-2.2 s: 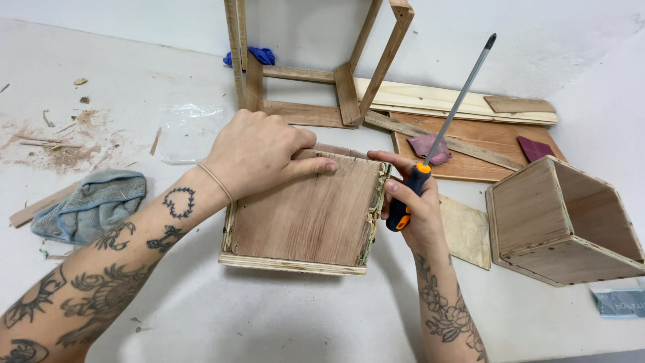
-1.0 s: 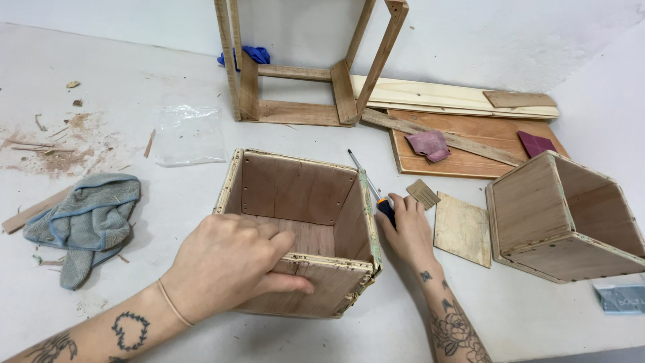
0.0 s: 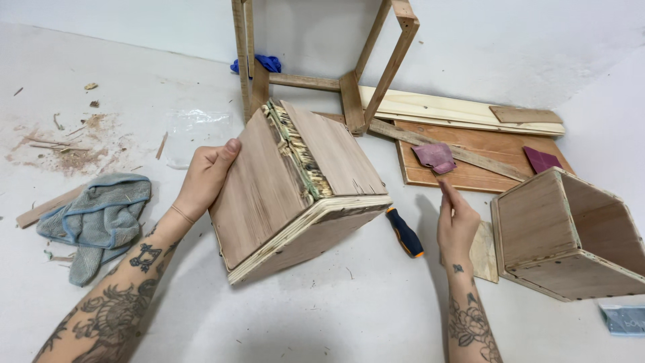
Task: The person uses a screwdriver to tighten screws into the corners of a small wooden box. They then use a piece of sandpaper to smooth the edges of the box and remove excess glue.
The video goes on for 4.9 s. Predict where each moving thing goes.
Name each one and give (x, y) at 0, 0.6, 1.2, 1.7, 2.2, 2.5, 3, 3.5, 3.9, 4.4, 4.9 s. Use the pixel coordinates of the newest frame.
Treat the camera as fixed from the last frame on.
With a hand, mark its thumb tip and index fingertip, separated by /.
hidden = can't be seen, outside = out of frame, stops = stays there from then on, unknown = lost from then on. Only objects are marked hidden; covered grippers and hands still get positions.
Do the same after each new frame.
plywood box with a chipped edge: (297, 192) (310, 206) (332, 214) (331, 214) (330, 214) (330, 215) (334, 212) (339, 210) (339, 208) stops
small brown sandpaper piece: (411, 204) (374, 216) (354, 182) (356, 184) (356, 183) (355, 182) (360, 180) (319, 201) (317, 197) stops
left hand: (233, 141)/(234, 174) (235, 154)/(261, 158) (280, 163)/(293, 147) (279, 169)/(294, 157) (264, 176)/(289, 162) (262, 178)/(287, 163) (290, 179)/(298, 150) (298, 186)/(296, 159) (298, 182)/(293, 154) (286, 158)/(265, 145) (269, 140)/(277, 143)
right hand: (447, 197)/(441, 181) (391, 226)/(372, 205) (369, 194)/(350, 163) (373, 198)/(354, 165) (371, 197)/(355, 166) (371, 198)/(355, 167) (372, 198)/(358, 165) (338, 227)/(323, 182) (333, 216)/(322, 178) stops

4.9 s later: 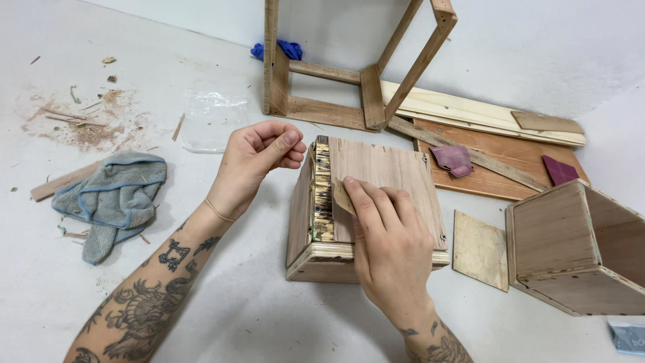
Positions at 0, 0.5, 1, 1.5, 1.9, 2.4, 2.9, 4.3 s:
thin wood splinter: hidden hidden hidden hidden (311, 169) (305, 172) (132, 84) (48, 124)
left hand: (295, 134)/(301, 137) (294, 139)/(304, 131) (315, 143)/(295, 174) (320, 142)/(300, 178) (311, 142)/(302, 179) (298, 151)/(298, 184) (127, 85)/(144, 90) (309, 156)/(285, 172)

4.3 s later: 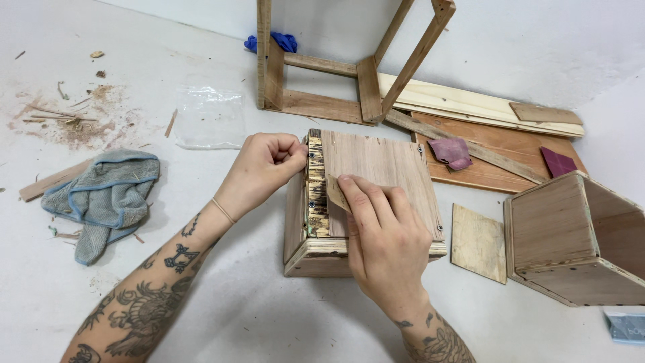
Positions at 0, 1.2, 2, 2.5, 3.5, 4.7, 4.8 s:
plywood box with a chipped edge: (360, 204) (353, 203) (357, 207) (284, 230) (287, 225) (288, 231) (289, 231)
small brown sandpaper piece: (339, 194) (338, 195) (352, 196) (437, 201) (363, 236) (381, 215) (369, 238)
left hand: (304, 151)/(280, 168) (285, 222)/(295, 216) (294, 151)/(307, 179) (360, 163)/(305, 179) (364, 179)/(318, 185) (369, 182)/(322, 190) (370, 180)/(321, 186)
right hand: (355, 211)/(343, 176) (356, 212)/(342, 177) (367, 215)/(357, 178) (448, 218)/(442, 200) (379, 246)/(369, 231) (389, 235)/(383, 219) (386, 257)/(375, 238)

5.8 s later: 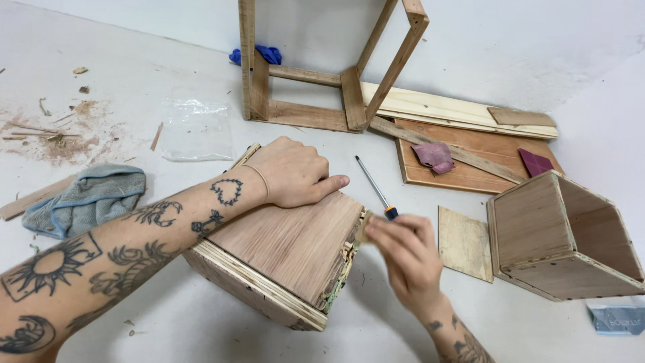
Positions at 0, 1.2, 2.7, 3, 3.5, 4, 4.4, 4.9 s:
small brown sandpaper piece: (365, 228) (350, 239) (348, 254) (370, 215) (347, 250) (339, 279) (333, 285) (345, 259)
right hand: (380, 251)/(366, 235) (359, 263)/(353, 239) (347, 270)/(351, 255) (370, 239)/(367, 213) (350, 270)/(343, 250) (342, 281)/(342, 272) (340, 289)/(337, 280) (352, 272)/(346, 257)

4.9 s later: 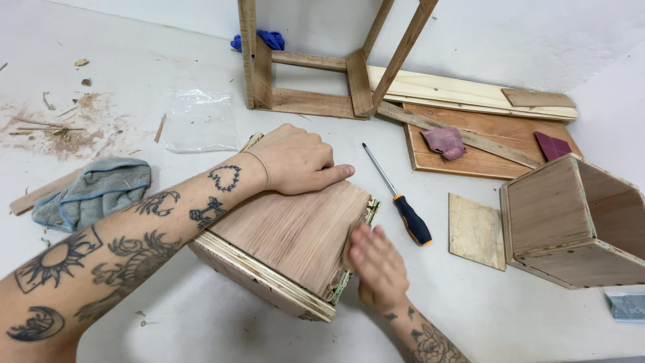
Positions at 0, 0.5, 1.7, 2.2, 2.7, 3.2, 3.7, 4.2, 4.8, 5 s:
small brown sandpaper piece: (351, 250) (360, 230) (349, 258) (364, 224) (355, 230) (353, 235) (347, 256) (373, 208) (371, 213) (351, 245)
left hand: (353, 170)/(311, 180) (346, 161)/(320, 166) (348, 215)/(346, 220) (348, 216)/(347, 216) (348, 214)/(346, 218) (342, 214)/(347, 220) stops
right hand: (358, 263)/(352, 249) (362, 249)/(362, 232) (356, 265)/(354, 251) (368, 243)/(366, 225) (363, 257)/(355, 238) (367, 252)/(357, 235) (359, 265)/(352, 250) (376, 238)/(369, 215) (372, 243)/(366, 222) (367, 254)/(358, 237)

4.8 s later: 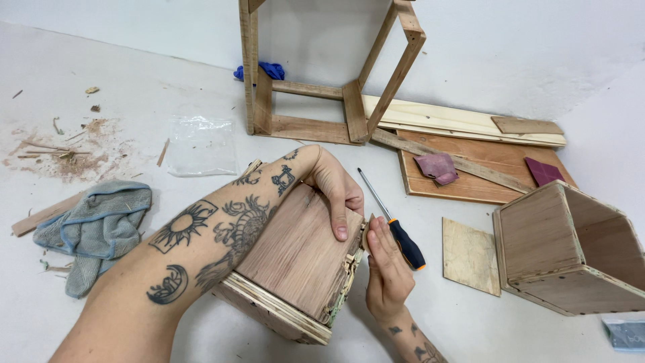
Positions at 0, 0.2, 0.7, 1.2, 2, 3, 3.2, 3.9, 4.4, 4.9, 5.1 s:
small brown sandpaper piece: (368, 239) (349, 271) (348, 272) (365, 240) (347, 295) (344, 269) (329, 291) (317, 329) (322, 317) (335, 292) (334, 290)
left hand: (340, 240)/(343, 245) (340, 240)/(343, 245) (340, 239)/(343, 245) (340, 239)/(343, 245) (340, 238)/(343, 246) (377, 208)/(354, 226) (366, 189)/(344, 210) (349, 201)/(326, 198) (348, 200)/(327, 198) (398, 146)/(362, 148) (341, 208)/(323, 209)
right hand: (369, 269)/(363, 248) (365, 280)/(355, 263) (353, 292)/(347, 279) (366, 270)/(360, 254) (352, 291)/(349, 281) (365, 283)/(348, 264) (354, 305)/(334, 288) (351, 332)/(321, 314) (346, 330)/(323, 312) (361, 311)/(336, 292) (359, 310)/(335, 291)

